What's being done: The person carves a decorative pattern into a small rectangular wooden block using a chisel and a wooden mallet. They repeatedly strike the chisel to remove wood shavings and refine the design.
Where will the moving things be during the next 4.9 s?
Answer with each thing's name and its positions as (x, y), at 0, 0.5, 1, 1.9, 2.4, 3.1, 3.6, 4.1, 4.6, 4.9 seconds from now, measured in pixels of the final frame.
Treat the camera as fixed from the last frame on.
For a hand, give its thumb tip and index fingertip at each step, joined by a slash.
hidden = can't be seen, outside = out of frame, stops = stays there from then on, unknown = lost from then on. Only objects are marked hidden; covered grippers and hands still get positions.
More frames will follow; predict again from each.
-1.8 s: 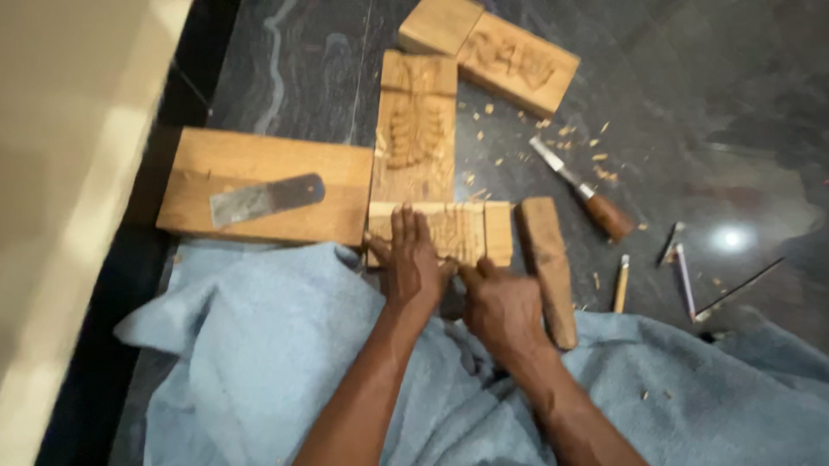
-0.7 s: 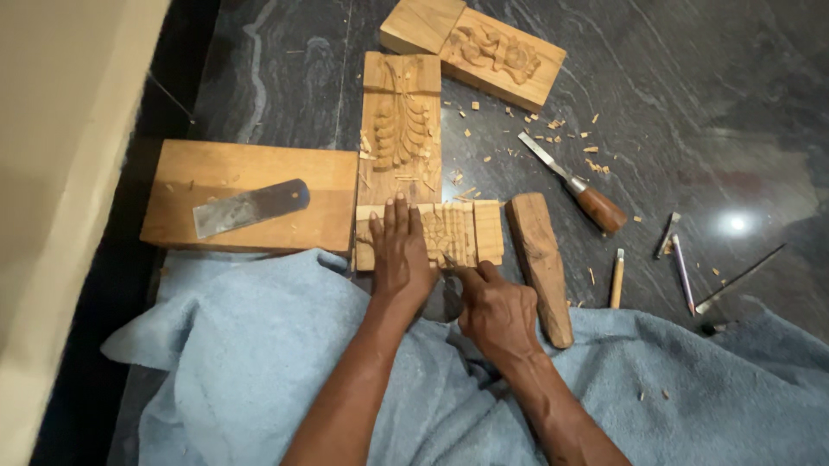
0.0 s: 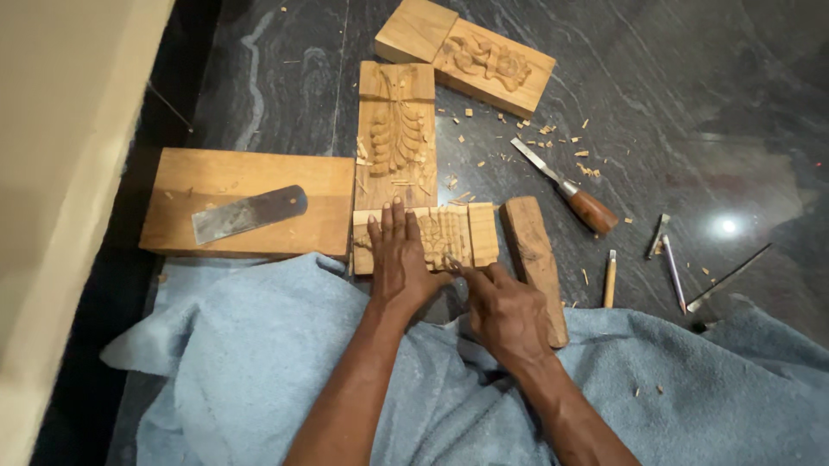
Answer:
small dark carving chisel: (459, 268) (453, 265) (451, 264) (469, 261) (452, 268) (481, 253) (513, 268) (465, 233) (411, 217) (398, 215)
left hand: (455, 275)/(407, 210) (449, 270)/(416, 210) (448, 270)/(418, 210) (445, 269)/(416, 209) (446, 268)/(416, 208) (444, 266)/(418, 208) (487, 298)/(506, 253) (478, 256)/(487, 261) (432, 238)/(429, 233) (424, 232)/(419, 226)
right hand: (475, 292)/(462, 270) (466, 287)/(457, 272) (464, 288)/(456, 270) (481, 284)/(468, 261) (469, 293)/(455, 270) (491, 271)/(485, 253) (510, 274)/(518, 252) (540, 293)/(543, 230) (520, 309)/(554, 279) (521, 306)/(551, 273)

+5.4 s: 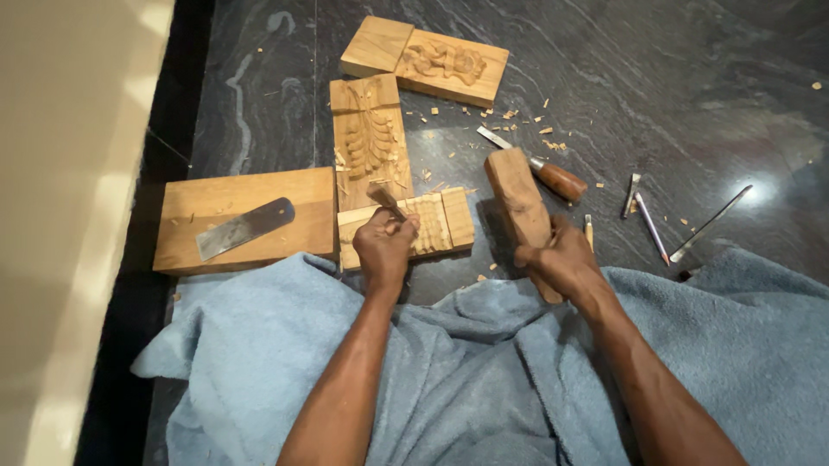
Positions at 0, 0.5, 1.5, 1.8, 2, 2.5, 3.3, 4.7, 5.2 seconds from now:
brown wooden mallet: (525, 217) (530, 180) (387, 139) (404, 140) (417, 154) (525, 155) (512, 149) (437, 171) (439, 172)
right hand: (521, 259)/(539, 225) (522, 242)/(546, 177) (429, 153)/(393, 108) (442, 167)/(411, 116) (457, 175)/(429, 128) (520, 209)/(557, 146) (509, 208)/(541, 140) (468, 188)/(449, 127) (475, 189)/(452, 140)

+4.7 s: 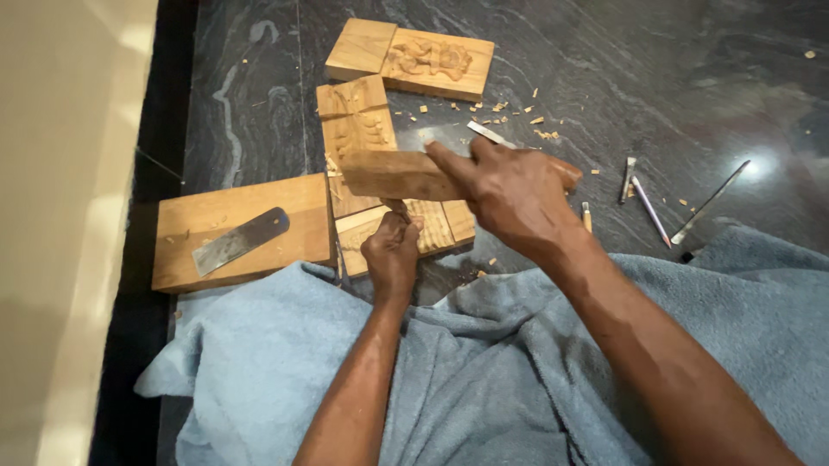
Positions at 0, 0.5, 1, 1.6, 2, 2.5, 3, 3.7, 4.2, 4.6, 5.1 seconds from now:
small dark carving chisel: (400, 211) (402, 210) (383, 206) (404, 207) (409, 211) (373, 212) (393, 209) stops
brown wooden mallet: (427, 176) (429, 177) (524, 143) (488, 131) (443, 178) (526, 131) (515, 133) (473, 138) (434, 180) (497, 134) (481, 138)
left hand: (418, 223)/(410, 228) (421, 223)/(411, 230) (404, 214)/(403, 209) (422, 218)/(422, 220) (424, 224)/(419, 222) (396, 218)/(394, 212) (415, 217)/(417, 215) stops
right hand: (460, 191)/(435, 131) (467, 192)/(440, 144) (515, 208)/(555, 138) (488, 200)/(521, 118) (480, 209)/(463, 157) (513, 200)/(554, 127) (507, 201)/(545, 127) (485, 204)/(510, 124) (482, 203)/(460, 153) (499, 201)/(535, 122) (491, 206)/(521, 125)

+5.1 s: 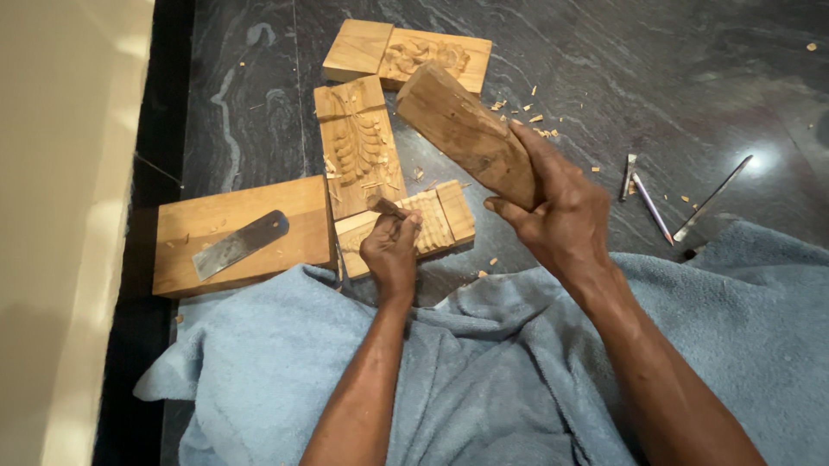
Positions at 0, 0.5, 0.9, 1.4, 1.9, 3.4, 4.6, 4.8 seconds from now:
brown wooden mallet: (477, 140) (433, 139) (395, 167) (437, 140) (478, 134) (458, 113) (492, 123) (467, 132)
right hand: (488, 207)/(516, 126) (459, 201)/(463, 119) (437, 183)/(398, 126) (468, 200)/(471, 121) (489, 201)/(516, 119) (476, 182)/(508, 128) (490, 203)/(525, 120) (480, 203)/(507, 120)

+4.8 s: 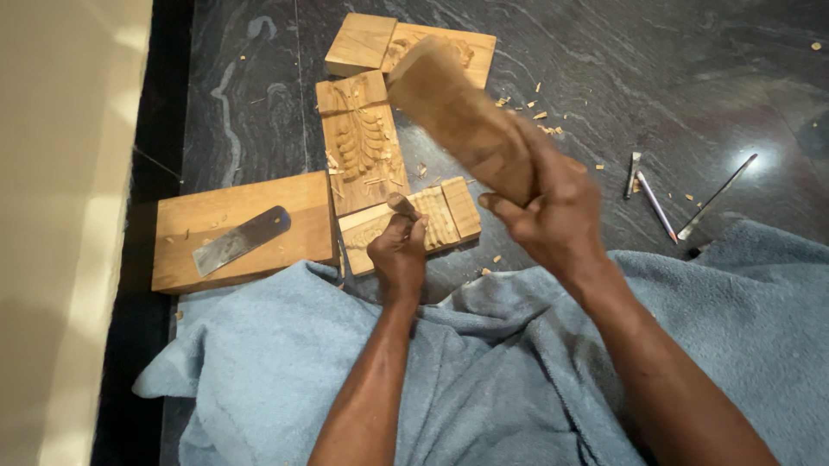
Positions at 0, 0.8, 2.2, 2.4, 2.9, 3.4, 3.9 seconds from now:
small dark carving chisel: (407, 210) (391, 212) (400, 198) (467, 242) (475, 252) (462, 247) (461, 244)
brown wooden mallet: (473, 128) (476, 146) (515, 217) (504, 207) stops
small wooden block with tiered carving: (412, 227) (412, 227) (412, 227) (412, 227) (413, 232) (428, 222) (428, 217)
left hand: (423, 220)/(419, 218) (416, 217)/(417, 218) (408, 221)/(406, 191) (444, 257)/(458, 244) (415, 277)/(399, 191) (440, 266)/(419, 188) (424, 225)/(422, 200)
right hand: (484, 201)/(512, 116) (496, 210)/(515, 127) (507, 248)/(540, 206) (493, 262)/(495, 206) (483, 266)/(483, 239) (471, 270)/(465, 239) (465, 259)/(461, 237)

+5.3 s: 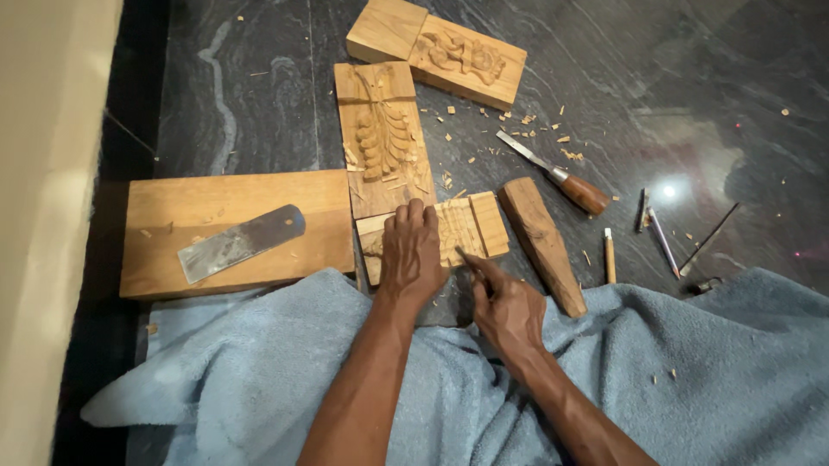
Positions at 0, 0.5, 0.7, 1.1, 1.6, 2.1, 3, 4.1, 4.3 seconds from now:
small dark carving chisel: (470, 263) (473, 260) (481, 244) (500, 270) (479, 268) (469, 274) (485, 273) (478, 260) (471, 259)
left hand: (439, 256)/(431, 217) (434, 243)/(437, 216) (431, 248)/(439, 227) (447, 256)/(436, 220) (455, 255)/(438, 214) (447, 254)/(437, 217) (449, 259)/(434, 209) (457, 255)/(437, 206) (459, 255)/(436, 210)
right hand: (475, 279)/(469, 255) (476, 277)/(468, 258) (492, 255)/(474, 243) (512, 283)/(499, 259) (488, 297)/(476, 262) (469, 319)/(469, 269) (491, 283)/(484, 257) (486, 279)/(475, 263) (489, 277)/(472, 258)

